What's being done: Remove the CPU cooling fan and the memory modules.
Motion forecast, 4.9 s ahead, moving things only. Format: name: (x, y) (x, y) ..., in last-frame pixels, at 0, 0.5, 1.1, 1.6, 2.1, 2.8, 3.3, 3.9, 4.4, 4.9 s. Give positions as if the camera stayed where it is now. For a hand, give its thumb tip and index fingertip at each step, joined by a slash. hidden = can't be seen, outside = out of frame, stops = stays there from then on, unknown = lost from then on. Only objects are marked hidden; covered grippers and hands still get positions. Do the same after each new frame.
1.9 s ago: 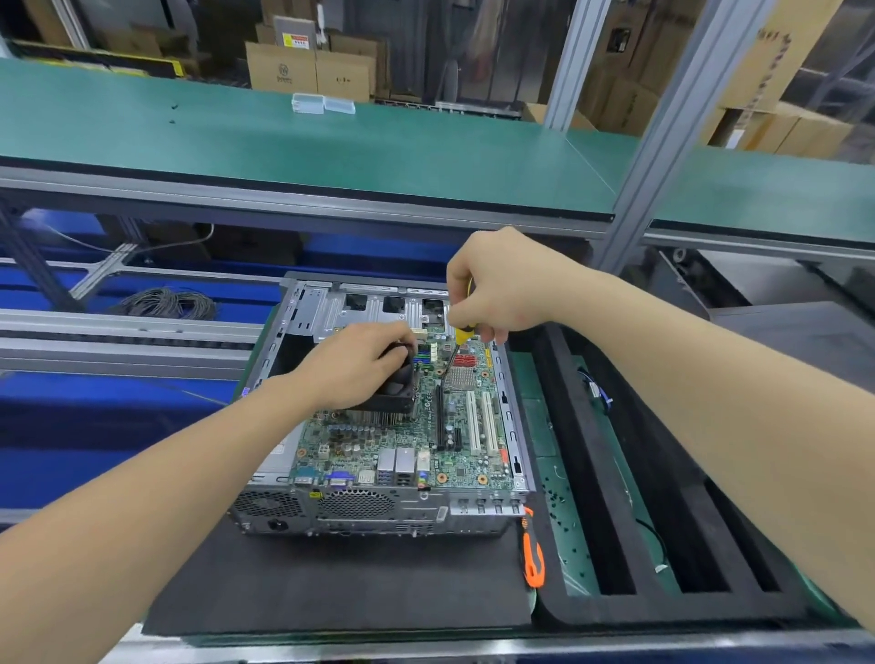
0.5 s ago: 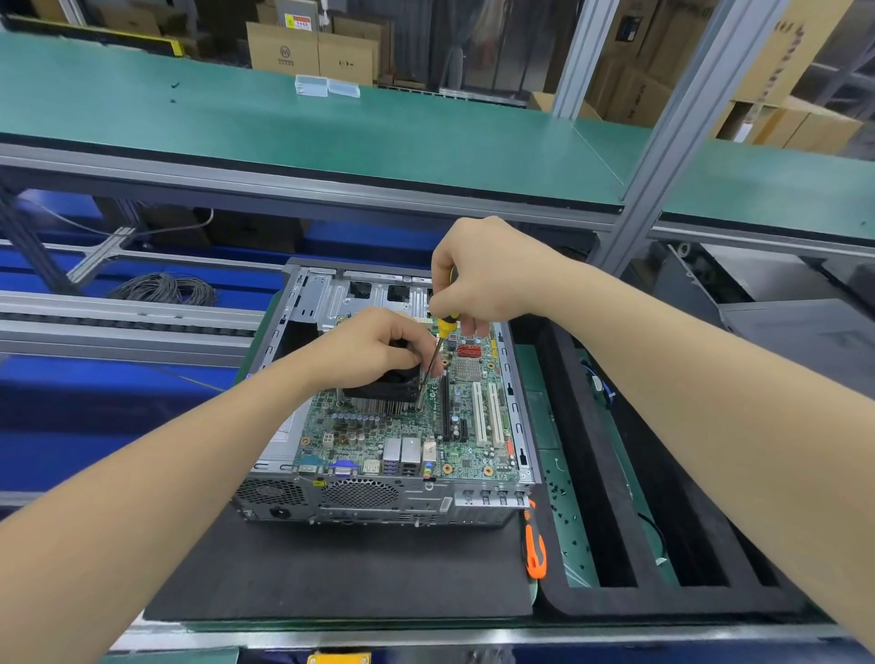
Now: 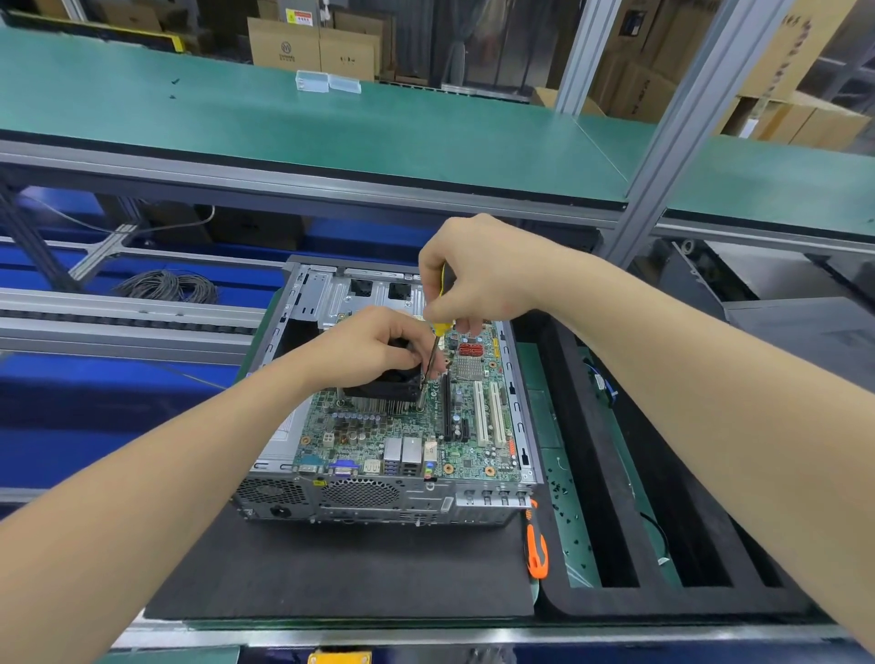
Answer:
CPU cooling fan with heatsink: (390, 385) (390, 385) (390, 385) (390, 385) (390, 385) (390, 385) (390, 385) (390, 385) (390, 385) (401, 350)
yellow and black screwdriver: (440, 327) (438, 332) (423, 324) (435, 333) (425, 330) (426, 316) (432, 324) (436, 303) (426, 332) (460, 261)
left hand: (415, 359)/(435, 368) (433, 352)/(446, 352) (435, 363)/(434, 360) (440, 368)/(445, 384) (439, 363)/(449, 369) (438, 371)/(442, 383) (441, 368)/(443, 381) (438, 368)/(443, 377) (442, 371)/(440, 380) (420, 400)/(400, 340)
right hand: (437, 310)/(437, 310) (417, 305)/(460, 316) (421, 339)/(416, 334) (416, 326)/(450, 310) (372, 327)/(415, 298) (425, 321)/(427, 305) (409, 293)/(460, 308) (415, 332)/(423, 312) (410, 322)/(432, 309) (452, 278)/(457, 265)

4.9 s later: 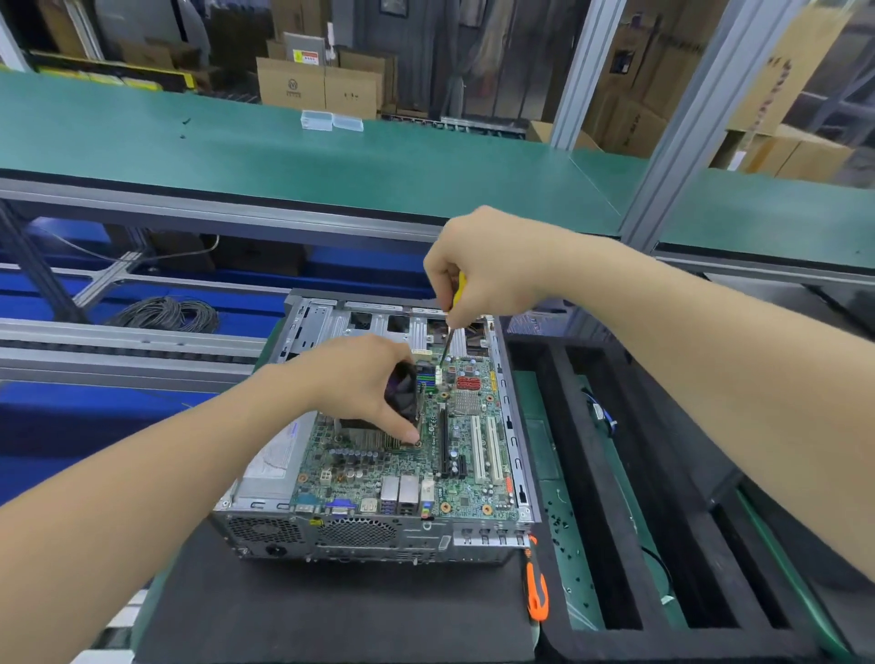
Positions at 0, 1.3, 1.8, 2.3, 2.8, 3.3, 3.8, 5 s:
CPU cooling fan with heatsink: (398, 392) (336, 290) (549, 325) (654, 454) (625, 473) (620, 487) (629, 474) (629, 474)
yellow and black screwdriver: (455, 304) (449, 295) (570, 293) (637, 425) (614, 458) (605, 468) (562, 464) (377, 577)
left hand: (417, 439)/(398, 376) (360, 241)/(360, 279) (563, 264)/(568, 311) (661, 427)/(664, 443) (615, 462)/(619, 465) (613, 471)/(621, 482) (557, 427)/(557, 415) (324, 617)/(324, 612)
right hand: (448, 320)/(453, 308) (416, 309)/(435, 309) (544, 362)/(556, 270) (673, 473)/(659, 412) (643, 495)/(622, 440) (641, 498)/(620, 453) (574, 445)/(563, 449) (372, 610)/(367, 588)

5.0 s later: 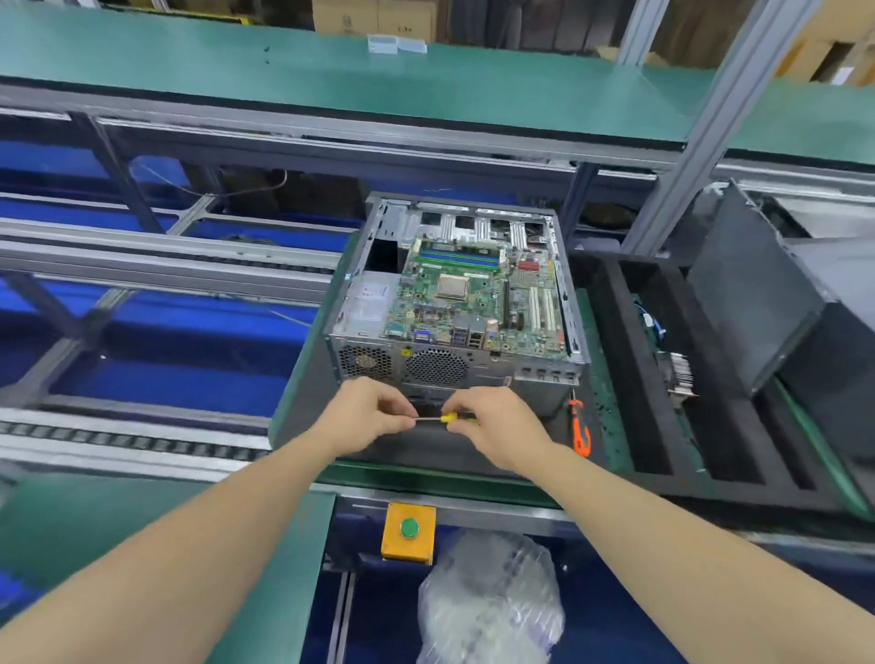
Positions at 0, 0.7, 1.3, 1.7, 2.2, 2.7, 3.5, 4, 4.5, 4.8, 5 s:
yellow and black screwdriver: (447, 418) (452, 408) (471, 426) stops
green memory module: (459, 249) (459, 249) (459, 249) (459, 249) (459, 249) (459, 249) (459, 249) (458, 241) (508, 181) (618, 234) (630, 272)
left hand: (412, 424)/(413, 420) (441, 392)/(441, 390) (429, 235)/(434, 234) (407, 229)/(404, 247) (414, 234)/(405, 252) (412, 237)/(410, 254) (410, 234)/(414, 239) (441, 234)/(440, 236) (504, 165)/(494, 156) (603, 211)/(616, 190) (622, 249)/(626, 234)
right hand: (449, 420)/(444, 408) (463, 412)/(457, 400) (536, 230)/(523, 237) (517, 221)/(514, 243) (509, 245)/(514, 266) (511, 247)/(505, 265) (517, 248)/(509, 268) (474, 242)/(473, 245) (518, 209)/(519, 207) (613, 252)/(618, 245) (628, 288)/(632, 283)

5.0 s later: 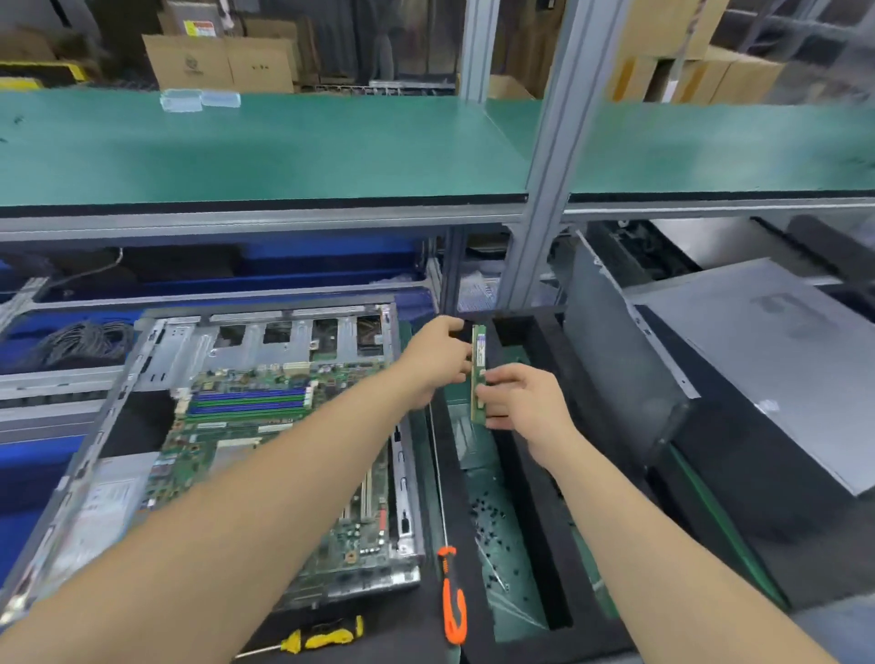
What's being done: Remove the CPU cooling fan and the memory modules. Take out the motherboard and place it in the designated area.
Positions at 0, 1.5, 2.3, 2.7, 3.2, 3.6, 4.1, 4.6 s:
green memory module: (479, 372) (441, 402) hidden hidden hidden hidden (415, 429) (415, 429)
left hand: (462, 350)/(468, 324) (450, 427)/(436, 410) (195, 424)/(212, 397) (226, 445)/(230, 401) (229, 444)/(230, 401) (229, 445)/(233, 404) (221, 446)/(192, 465) (249, 448)/(209, 458)
right hand: (479, 395)/(484, 385) (453, 428)/(448, 424) (252, 443)/(260, 432) (230, 479)/(256, 440) (240, 486)/(263, 459) (235, 453)/(270, 477) (253, 399)/(276, 428) (258, 395)/(274, 427)

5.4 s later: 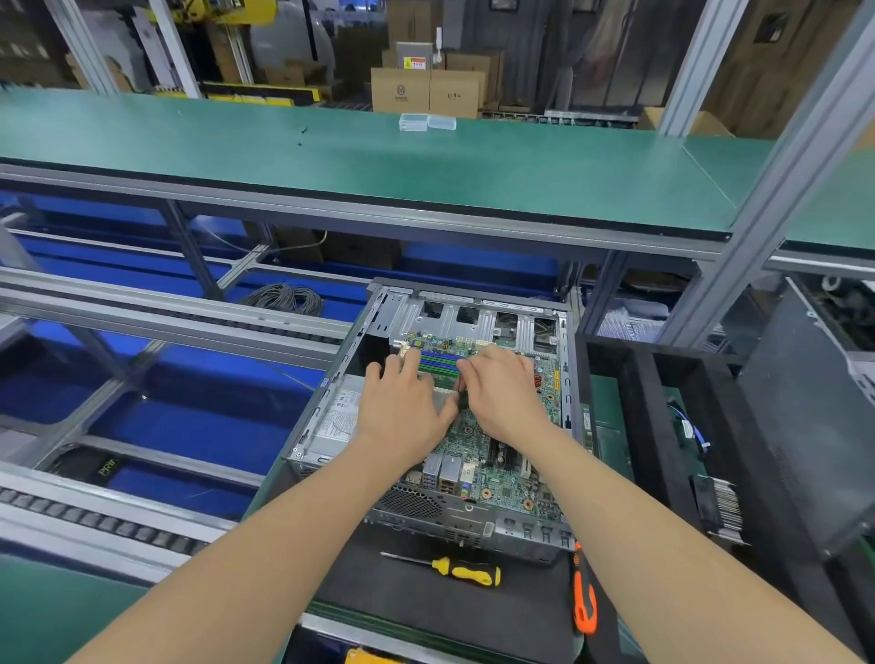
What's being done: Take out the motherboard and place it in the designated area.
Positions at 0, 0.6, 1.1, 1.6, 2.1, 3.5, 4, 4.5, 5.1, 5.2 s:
square CPU chip: (442, 400) (442, 400) (442, 400) (442, 400) (445, 396) hidden (494, 329) (664, 412) (610, 491) (609, 492)
left hand: (453, 389)/(413, 389) (450, 387)/(415, 392) (453, 390)/(418, 397) (450, 389)/(413, 392) (449, 391)/(413, 389) (431, 334)/(404, 365) (500, 296)/(498, 342) (645, 401)/(649, 421) (595, 515)/(586, 491) (594, 521)/(589, 500)
right hand: (465, 359)/(467, 387) (465, 359)/(466, 387) (455, 378)/(463, 391) (455, 375)/(461, 385) (455, 373)/(461, 386) (450, 378)/(459, 381) (504, 360)/(508, 319) (653, 426)/(662, 400) (599, 508)/(597, 482) (599, 508)/(597, 483)

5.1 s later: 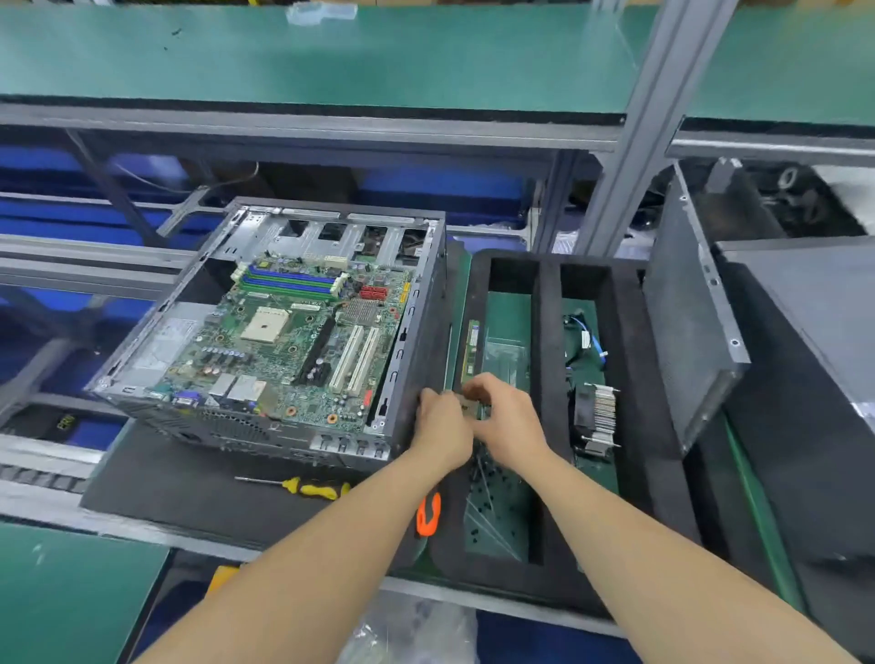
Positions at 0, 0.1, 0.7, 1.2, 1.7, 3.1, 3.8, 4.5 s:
green motherboard: (298, 337) (298, 337) (298, 337) (298, 337) (298, 337) (298, 337) (303, 339) (265, 289)
left hand: (450, 427)/(451, 405) (449, 432)/(454, 413) (481, 369)/(499, 343) (248, 233)/(281, 216) (282, 289)/(288, 259) (276, 287)/(287, 262) (250, 272)/(238, 284) (215, 211)/(215, 215)
right hand: (460, 420)/(462, 395) (462, 421)/(462, 397) (477, 361)/(476, 357) (327, 241)/(325, 246) (284, 288)/(316, 276) (259, 332)/(303, 272) (401, 339)/(416, 330) (309, 278)/(350, 249)

